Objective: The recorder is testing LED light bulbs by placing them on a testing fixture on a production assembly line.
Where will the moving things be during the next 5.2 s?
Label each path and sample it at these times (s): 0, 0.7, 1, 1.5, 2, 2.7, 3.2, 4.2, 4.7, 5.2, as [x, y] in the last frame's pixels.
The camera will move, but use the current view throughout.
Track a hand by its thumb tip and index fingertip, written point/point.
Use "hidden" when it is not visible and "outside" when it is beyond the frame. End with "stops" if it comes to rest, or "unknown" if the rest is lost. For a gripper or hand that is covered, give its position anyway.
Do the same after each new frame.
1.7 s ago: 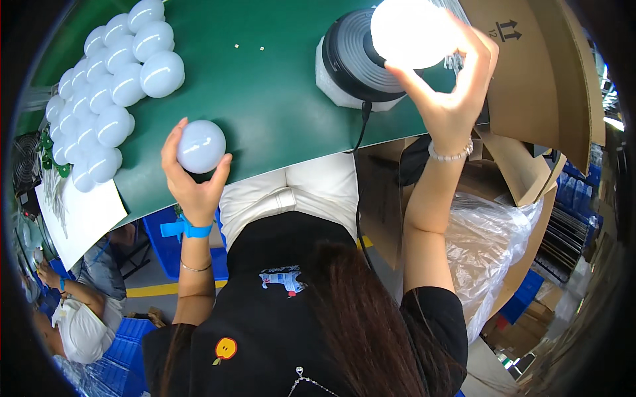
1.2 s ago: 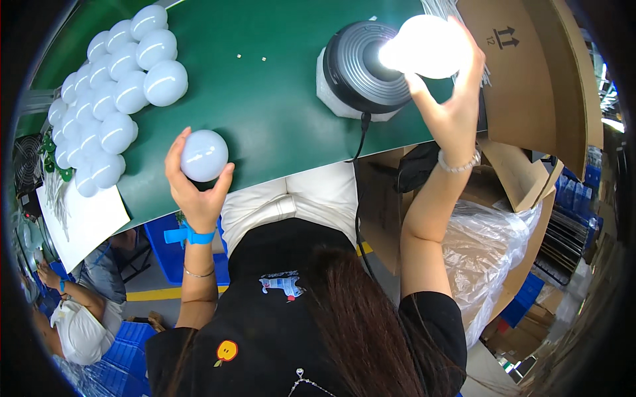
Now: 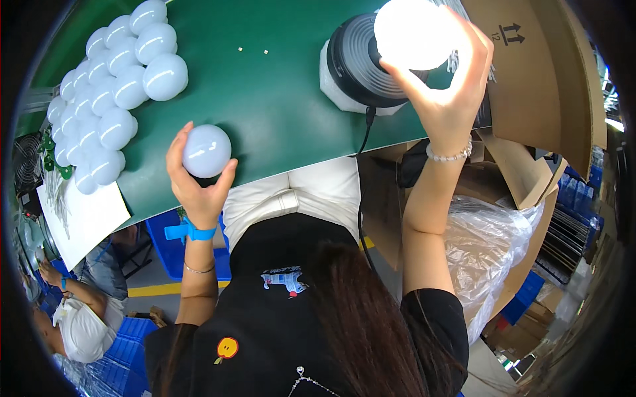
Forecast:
white LED bulb: [413, 34] [423, 59] [409, 28] [432, 42] [440, 58] [187, 133] [145, 121] stops
white LED bulb: hidden [206, 151] [207, 151] [209, 151] [215, 151] [191, 203] [179, 192] [437, 40] [428, 37] [426, 41]
right hand: [390, 60]/[448, 10] [415, 91]/[454, 37] [386, 60]/[447, 18] [403, 70]/[462, 36] [421, 90]/[461, 45] [220, 146]/[198, 100] [170, 134]/[158, 93] [416, 70]/[470, 28] [409, 64]/[466, 18] [417, 68]/[465, 23]

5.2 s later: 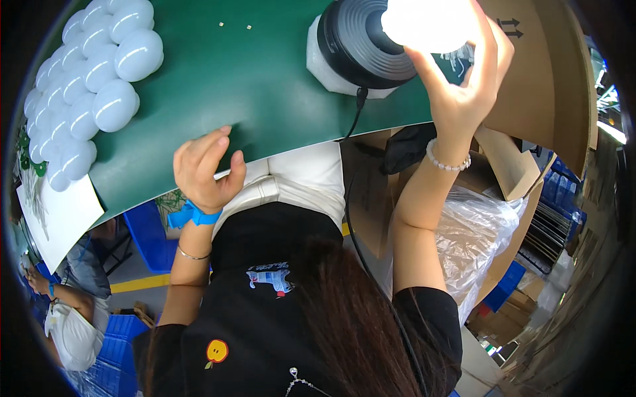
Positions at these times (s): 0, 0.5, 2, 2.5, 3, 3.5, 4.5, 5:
white LED bulb: [427, 22] [429, 21] [425, 12] [416, 30] [427, 18] [420, 23] [409, 33] [406, 14]
right hand: [415, 49]/[472, 8] [408, 53]/[454, 11] [384, 38]/outside [395, 61]/[461, 22] [390, 42]/[467, 9] [389, 52]/[463, 15] [393, 65]/[455, 29] [377, 46]/[452, 0]

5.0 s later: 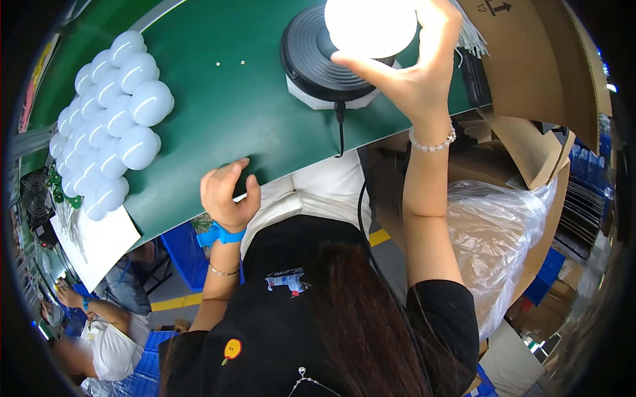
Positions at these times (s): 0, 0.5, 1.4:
white LED bulb: [371, 22] [348, 10] [362, 26]
right hand: [353, 60]/outside [313, 44]/outside [319, 69]/outside

